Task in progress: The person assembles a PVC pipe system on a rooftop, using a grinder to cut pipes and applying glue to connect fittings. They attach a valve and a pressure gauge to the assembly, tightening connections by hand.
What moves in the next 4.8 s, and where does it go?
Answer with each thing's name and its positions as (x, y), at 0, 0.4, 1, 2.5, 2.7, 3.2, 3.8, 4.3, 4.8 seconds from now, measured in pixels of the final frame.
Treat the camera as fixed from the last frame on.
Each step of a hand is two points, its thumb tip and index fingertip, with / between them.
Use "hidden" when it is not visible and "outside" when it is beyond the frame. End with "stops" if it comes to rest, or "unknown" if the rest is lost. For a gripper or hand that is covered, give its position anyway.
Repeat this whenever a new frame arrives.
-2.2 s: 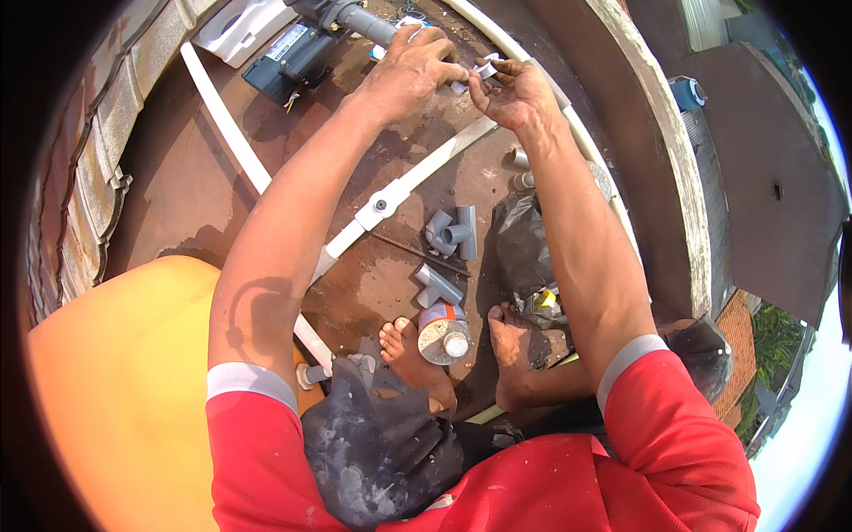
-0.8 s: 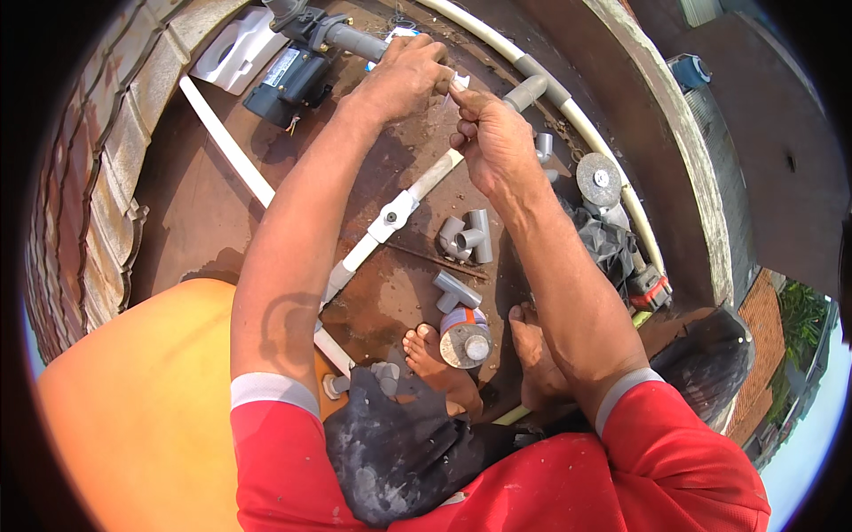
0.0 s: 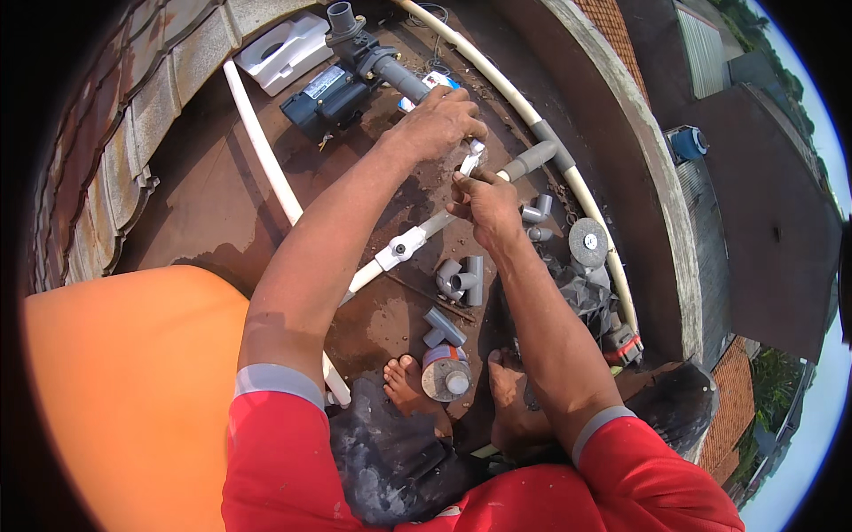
white thread seal tape roll: (466, 169) (463, 165) (452, 170) (482, 141) (466, 163) (502, 128) (488, 135) (473, 155) (511, 124)
right hand: (459, 172)/(456, 175) (454, 174)/(450, 181) (432, 174)/(428, 185) (494, 131)/(482, 135) (465, 157)/(457, 159) (506, 112)/(499, 119) (483, 135)/(478, 144) (491, 149)/(479, 146) (518, 113)/(507, 119)

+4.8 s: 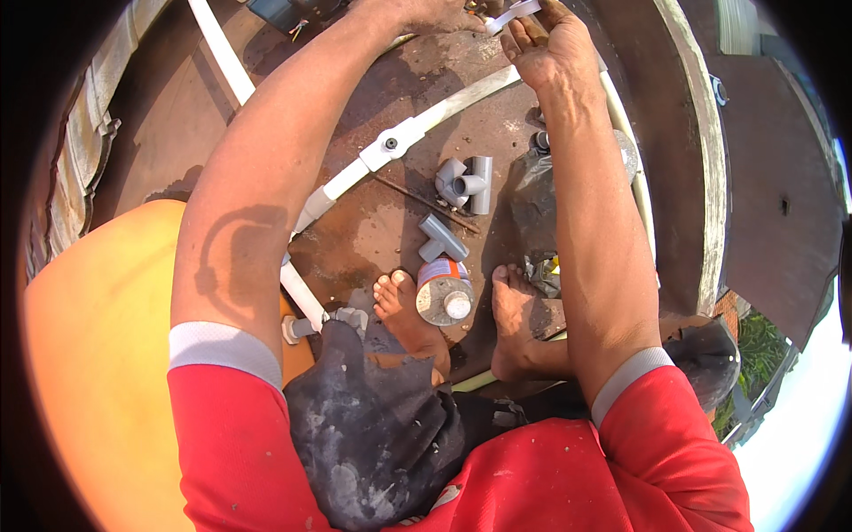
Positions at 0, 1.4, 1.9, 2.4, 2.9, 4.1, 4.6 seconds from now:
white thread seal tape roll: (524, 8) (475, 41) (471, 36) (513, 14) (469, 43) (512, 18) (469, 43)
right hand: outside/(519, 2) (487, 36)/(475, 32) (469, 37)/(457, 40) (536, 2)/(525, 5) (483, 32)/(471, 29) (522, 4)/(512, 10) (464, 49)/(459, 45)

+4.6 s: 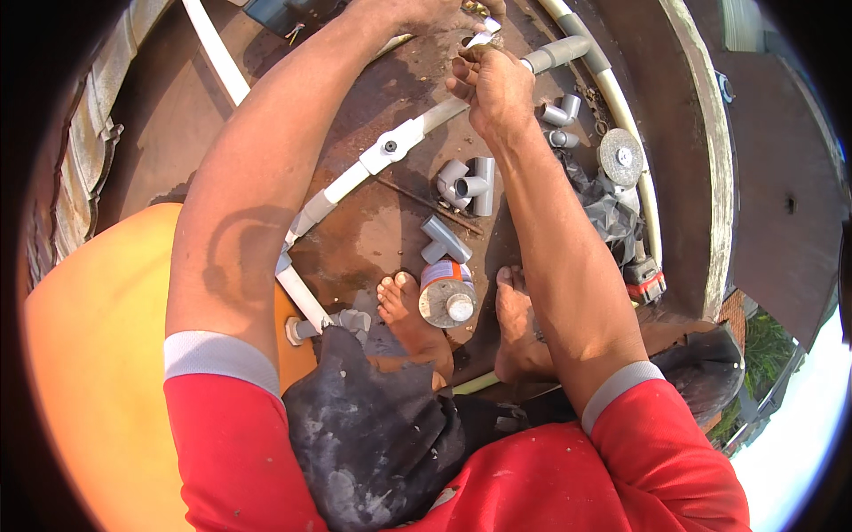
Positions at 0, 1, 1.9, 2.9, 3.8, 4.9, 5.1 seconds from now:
white thread seal tape roll: (477, 43) (523, 11) (472, 47) (488, 42) (475, 42) outside outside
right hand: (472, 49)/(466, 45) (544, 3)/(535, 6) (471, 48)/(464, 51) (510, 39)/(488, 37) (497, 41)/(476, 39) outside outside

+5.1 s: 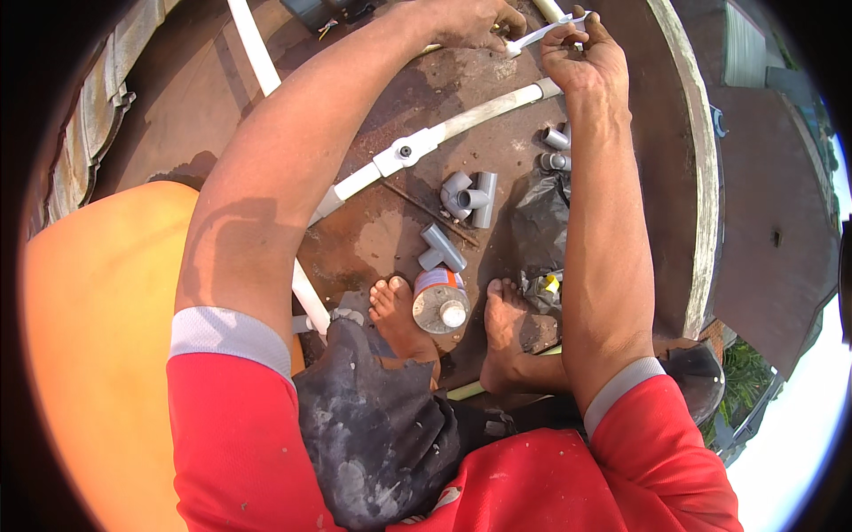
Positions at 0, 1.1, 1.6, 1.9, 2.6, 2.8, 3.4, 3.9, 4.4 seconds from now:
white thread seal tape roll: (575, 23) (488, 65) (546, 36) (493, 60) (531, 44) (498, 64) (537, 41) (498, 56) (517, 56)
left hand: (500, 44)/(516, 35) (494, 46)/(507, 41) (497, 34)/(515, 17) (488, 33)/(506, 17) (492, 28)/(506, 9) (489, 26)/(501, 6) (479, 27)/outside (507, 12)/(504, 21) (511, 11)/(504, 19)
right hand: (602, 25)/(584, 17) (513, 70)/(494, 62) (556, 27)/(541, 30) (515, 63)/(499, 55) (547, 40)/(524, 44) (517, 67)/(495, 62) (551, 40)/(527, 41) (497, 60)/(487, 59) (536, 56)/(514, 51)

